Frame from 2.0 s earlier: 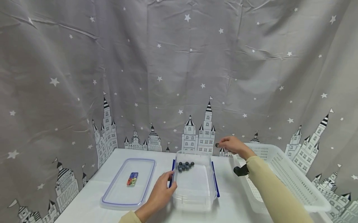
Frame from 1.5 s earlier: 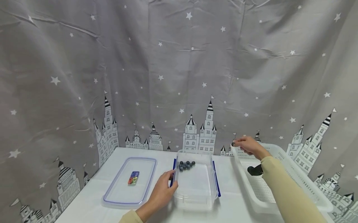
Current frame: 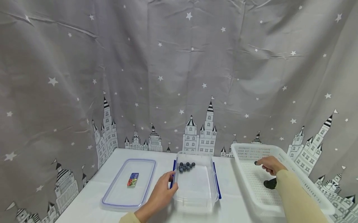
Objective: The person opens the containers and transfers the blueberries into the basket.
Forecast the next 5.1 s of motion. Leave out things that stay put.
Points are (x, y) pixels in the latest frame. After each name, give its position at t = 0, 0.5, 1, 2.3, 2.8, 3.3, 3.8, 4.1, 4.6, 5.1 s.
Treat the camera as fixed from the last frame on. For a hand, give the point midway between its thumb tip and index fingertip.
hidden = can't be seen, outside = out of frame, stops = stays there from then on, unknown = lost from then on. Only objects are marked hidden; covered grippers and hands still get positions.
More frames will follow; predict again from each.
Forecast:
blueberry: (256, 163) (260, 168) (250, 172) stops
right hand: (251, 165) (256, 170) (255, 171) (223, 146) (211, 145) (198, 148) (191, 151) (188, 153) (183, 157) (187, 161)

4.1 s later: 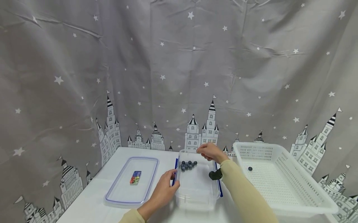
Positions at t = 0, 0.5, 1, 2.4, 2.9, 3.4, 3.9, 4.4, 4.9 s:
right hand: (190, 151) (185, 155) (189, 159) (186, 167) (185, 167) (184, 167) (185, 168) (185, 168) (182, 162)

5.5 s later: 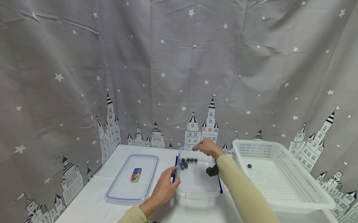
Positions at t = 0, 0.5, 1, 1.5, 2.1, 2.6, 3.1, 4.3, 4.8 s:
blueberry: (194, 149) (206, 144) (221, 141) (237, 142) (248, 150) (254, 157) (257, 163) (256, 170) (256, 170)
right hand: (187, 149) (200, 143) (215, 142) (231, 142) (242, 152) (249, 160) (253, 165) (242, 157) (228, 147)

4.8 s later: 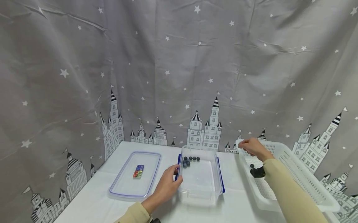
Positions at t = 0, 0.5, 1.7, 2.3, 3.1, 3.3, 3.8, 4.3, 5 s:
blueberry: (188, 163) (188, 163) (188, 163) (188, 163) (189, 163) (189, 162) (189, 162) (189, 161) (196, 147)
right hand: (231, 146) (215, 143) (183, 156) (185, 163) (184, 165) (184, 165) (184, 165) (186, 163) (190, 148)

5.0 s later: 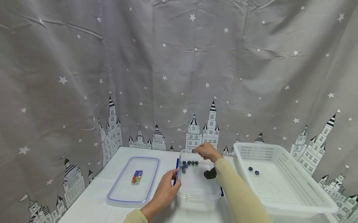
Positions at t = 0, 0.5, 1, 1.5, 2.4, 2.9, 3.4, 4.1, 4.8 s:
blueberry: (194, 151) (204, 144) (220, 141) (236, 144) (258, 162) (261, 171) (262, 174) (264, 177) (264, 177)
right hand: (188, 152) (197, 145) (214, 143) (229, 145) (253, 164) (257, 172) (258, 175) (247, 163) (224, 149)

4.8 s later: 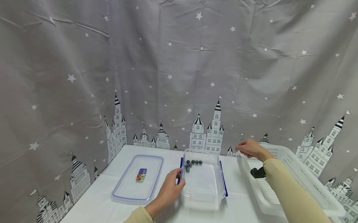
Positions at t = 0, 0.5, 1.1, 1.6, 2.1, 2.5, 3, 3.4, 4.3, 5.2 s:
blueberry: (200, 162) (200, 162) (200, 162) (200, 162) (200, 162) (200, 162) (199, 163) (198, 164) (198, 163) (198, 149)
right hand: (228, 149) (213, 149) (193, 153) (193, 157) (196, 160) (195, 163) (193, 165) (193, 165) (195, 163) (192, 152)

